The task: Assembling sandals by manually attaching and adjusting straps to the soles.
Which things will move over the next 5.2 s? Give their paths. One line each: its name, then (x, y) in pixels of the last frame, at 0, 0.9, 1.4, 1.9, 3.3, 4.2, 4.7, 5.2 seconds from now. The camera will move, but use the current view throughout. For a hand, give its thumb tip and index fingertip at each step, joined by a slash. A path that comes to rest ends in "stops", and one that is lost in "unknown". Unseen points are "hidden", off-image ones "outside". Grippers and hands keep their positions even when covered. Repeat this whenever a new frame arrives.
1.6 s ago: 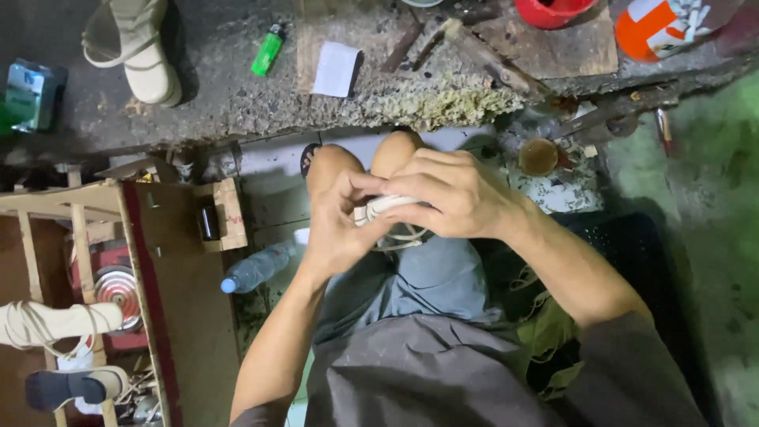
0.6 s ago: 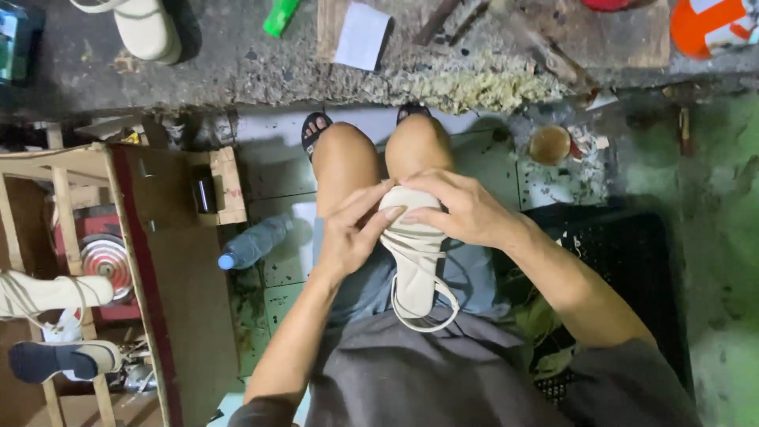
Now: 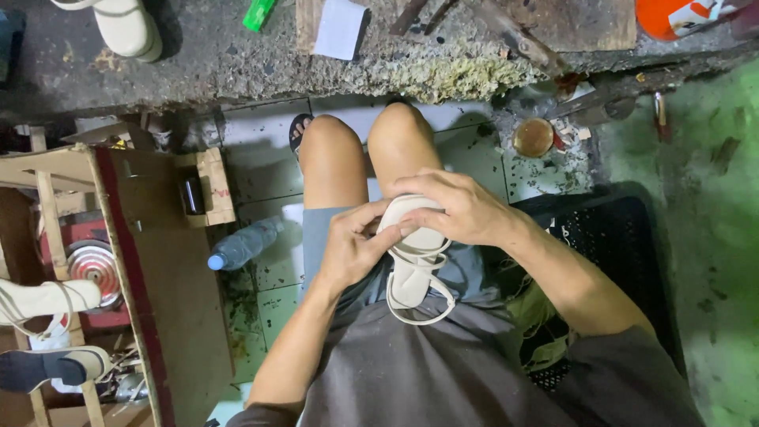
cream strappy heeled sandal: (415, 249) (425, 263) (401, 227) (27, 246) outside outside outside outside
left hand: (408, 228)/(402, 207) (419, 248)/(419, 237) (370, 251)/(375, 202) (17, 289)/(13, 288) outside (26, 288)/(13, 303) (49, 291)/(23, 283) (35, 287)/(21, 291)
right hand: (403, 215)/(392, 191) (417, 244)/(417, 235) (401, 210)/(407, 196) (389, 163)/(386, 157) (378, 180)/(377, 182) stops

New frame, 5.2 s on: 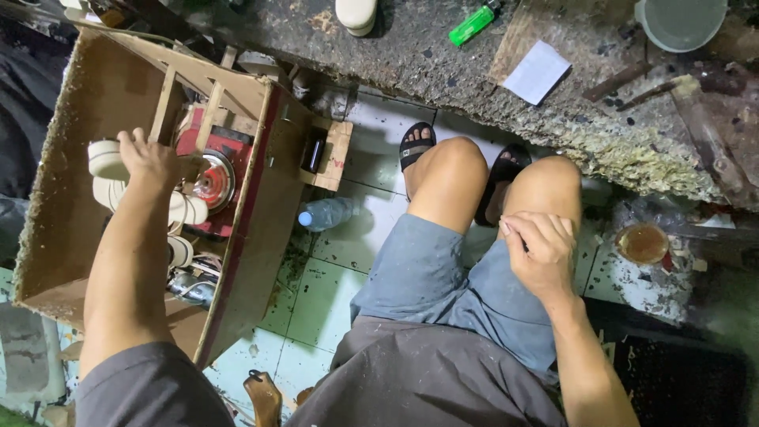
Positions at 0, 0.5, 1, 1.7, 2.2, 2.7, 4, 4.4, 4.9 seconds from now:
cream strappy heeled sandal: (133, 161) (156, 165) (508, 272) (526, 318) (501, 322) (473, 306) (481, 259) (477, 258) (487, 263)
left hand: (170, 171)/(158, 169) (150, 168)/(154, 174) (455, 294)/(468, 256) (520, 315)/(526, 299) (491, 314)/(499, 299) (474, 318)/(458, 287) (448, 258)/(412, 228) (431, 247)/(438, 230) (453, 257)/(461, 236)
right hand: (507, 222)/(503, 225) (507, 222)/(502, 221) (548, 250)/(555, 220) (520, 308)/(526, 290) (492, 313)/(504, 300) (464, 294)/(473, 287) (441, 250)/(451, 235) (486, 276)/(477, 225) (465, 259)/(474, 230)

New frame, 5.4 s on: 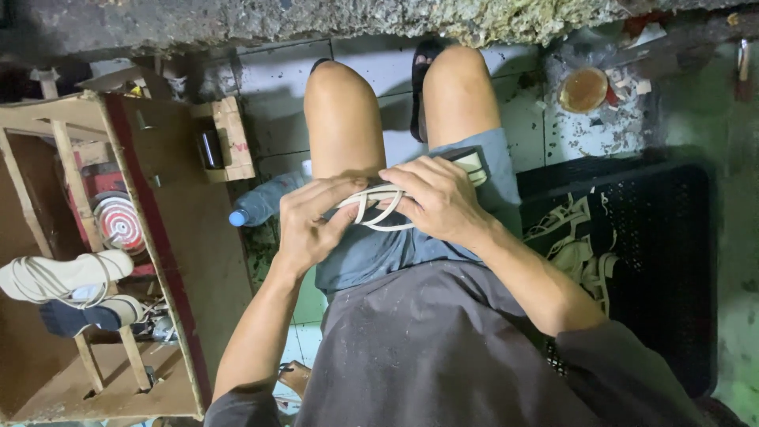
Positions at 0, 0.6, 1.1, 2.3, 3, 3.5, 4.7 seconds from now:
cream strappy heeled sandal: (406, 196) (408, 194) (409, 189) (356, 188) (8, 242) (46, 220) (27, 209)
left hand: (365, 201)/(365, 186) (364, 200)/(366, 186) (366, 199)/(372, 187) (310, 227)/(292, 185) (71, 263)/(54, 253) (28, 243)/(32, 246) (25, 227)/(4, 227)
right hand: (382, 197)/(379, 172) (393, 200)/(374, 174) (380, 185)/(378, 185) (375, 181)/(364, 157) (302, 195)/(291, 189) (389, 190)/(383, 190) (385, 196)/(381, 197)

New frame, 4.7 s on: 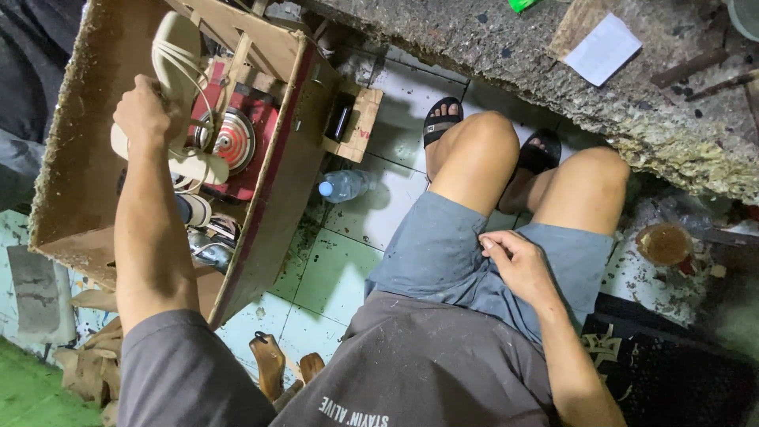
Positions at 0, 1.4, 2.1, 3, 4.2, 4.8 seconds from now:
cream strappy heeled sandal: (180, 89) (181, 129) (475, 185) (537, 235) (545, 240) (550, 238)
left hand: (170, 102)/(155, 93) (159, 126)/(164, 129) (465, 232)/(456, 193) (489, 221)/(491, 200) (497, 236)/(503, 216) (504, 228)/(507, 218)
right hand: (487, 242)/(479, 241) (488, 244)/(481, 242) (508, 218)/(524, 166) (513, 219)/(513, 212) (509, 226)/(505, 221) (522, 224)/(512, 218)

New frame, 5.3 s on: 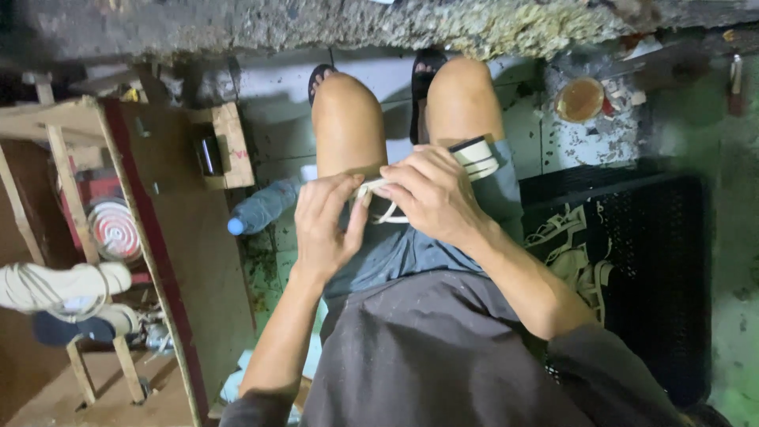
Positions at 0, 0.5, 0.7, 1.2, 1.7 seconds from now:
left hand: (366, 197)/(363, 181) (391, 192)/(379, 175) (391, 188)/(376, 175) (400, 186)/(379, 173) (411, 196)/(404, 167)
right hand: (380, 188)/(378, 175) (400, 188)/(397, 168) (406, 185)/(397, 169) (411, 179)/(407, 167) (418, 182)/(431, 163)

